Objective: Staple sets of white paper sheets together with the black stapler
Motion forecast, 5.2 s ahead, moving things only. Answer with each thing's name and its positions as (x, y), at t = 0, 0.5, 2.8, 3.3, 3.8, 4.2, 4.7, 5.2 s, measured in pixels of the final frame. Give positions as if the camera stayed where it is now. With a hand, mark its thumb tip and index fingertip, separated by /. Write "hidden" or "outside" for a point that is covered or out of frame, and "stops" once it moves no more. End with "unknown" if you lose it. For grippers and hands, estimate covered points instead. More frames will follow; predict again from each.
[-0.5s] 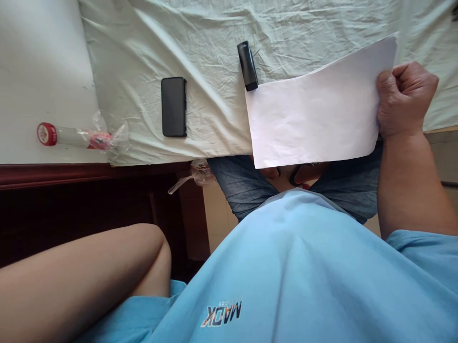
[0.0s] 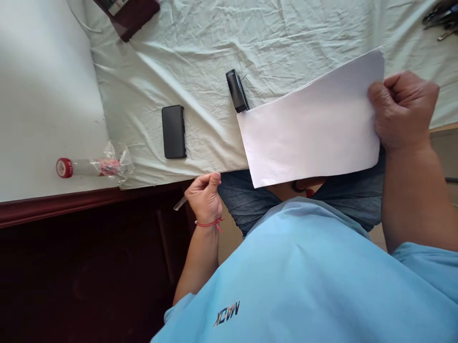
stack of white paper sheets: (313, 129) (299, 121) (293, 93) (290, 94) (292, 90) (293, 56) (301, 96) (303, 115)
left hand: (218, 170)/(214, 174) (231, 144)/(235, 149) (233, 141)/(235, 154) (230, 123)/(230, 136) (229, 120)/(221, 115) (233, 133)/(227, 117) (247, 137)/(238, 121) unknown
right hand: (365, 86)/(367, 97) (367, 72)/(366, 83) (355, 84)/(362, 99) (349, 87)/(349, 89) (349, 73)/(353, 62) (356, 68)/(366, 44) (338, 101)/(354, 71) (340, 93)/(344, 88)

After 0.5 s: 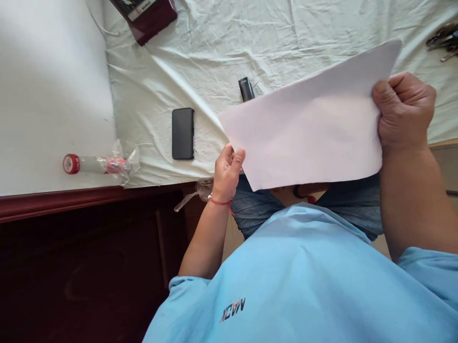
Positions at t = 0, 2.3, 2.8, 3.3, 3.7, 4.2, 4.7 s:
stack of white paper sheets: (309, 129) (303, 102) (301, 102) (303, 99) (307, 69) (311, 106) (311, 123)
left hand: (242, 148)/(244, 153) (243, 145)/(242, 158) (240, 128)/(238, 140) (241, 125)/(231, 119) (244, 137)/(237, 122) (256, 142)/(246, 126) unknown
right hand: (376, 87)/(373, 96) (363, 97)/(368, 110) (358, 99)/(356, 101) (360, 87)/(362, 76) (368, 83)/(377, 61) (347, 112)/(362, 84) (349, 104)/(352, 99)

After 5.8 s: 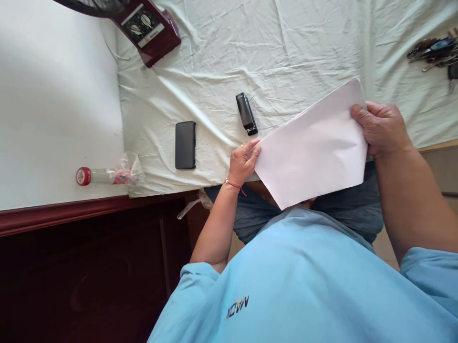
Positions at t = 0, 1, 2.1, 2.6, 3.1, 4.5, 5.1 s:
stack of white paper sheets: (313, 148) (310, 139) (310, 141) (309, 140) (312, 138) (279, 98) (282, 79)
black stapler: (246, 113) (246, 113) (245, 110) (240, 96) (230, 81) (208, 51) (208, 51)
left hand: (260, 146)/(264, 141) (247, 131)/(243, 127) (243, 127)/(245, 117) (256, 108)/(250, 95) (244, 115)/(230, 91) (235, 107)/(233, 101) (237, 105)/(232, 114)
right hand: (347, 107)/(347, 116) (349, 98)/(351, 105) (353, 104)/(358, 114) (355, 107)/(356, 114) (357, 106)/(359, 113) (314, 50)/(321, 65) (320, 48)/(327, 45)

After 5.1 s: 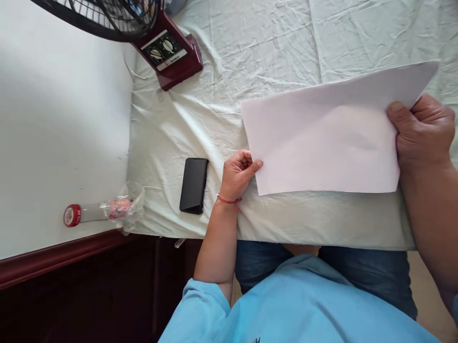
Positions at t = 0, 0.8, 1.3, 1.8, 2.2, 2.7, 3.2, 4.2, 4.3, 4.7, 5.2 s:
stack of white paper sheets: (326, 138) (326, 132) (328, 120) (329, 116) (330, 109) (330, 104) (328, 108) (324, 120) (322, 117) (316, 121) (311, 130)
left hand: (265, 161)/(255, 162) (258, 153)/(244, 173) (260, 154)/(249, 174) (260, 156)/(248, 176) (268, 164)/(262, 162) (271, 168)/(261, 171) (254, 152)/(247, 172) (251, 150)/(246, 165) (247, 149)/(249, 158) (245, 148)/(245, 166) (231, 144)/(240, 152)
right hand: (385, 114)/(385, 102) (388, 111)/(389, 95) (394, 105)/(395, 93) (397, 103)/(396, 92) (401, 102)/(398, 89) (409, 102)/(398, 93) (408, 99)/(394, 95) (388, 107)/(386, 96) (386, 114)/(386, 97) (380, 123)/(373, 105) (364, 126)/(364, 118)

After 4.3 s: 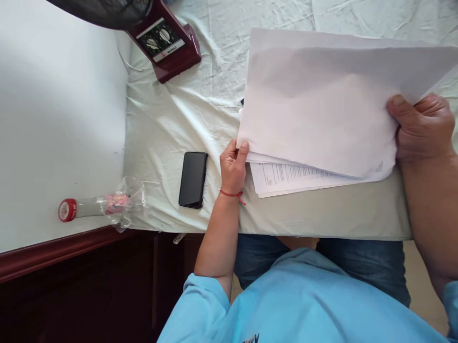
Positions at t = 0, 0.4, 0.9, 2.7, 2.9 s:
stack of white paper sheets: (323, 109) (318, 112) (313, 122) (313, 134) (309, 104)
left hand: (248, 141)/(250, 151) (246, 141)/(245, 160) (232, 136)/(241, 145) (249, 152)/(249, 143) (253, 160)/(247, 143)
right hand: (387, 105)/(387, 90) (381, 115)/(374, 98) (364, 118)/(364, 111) unknown

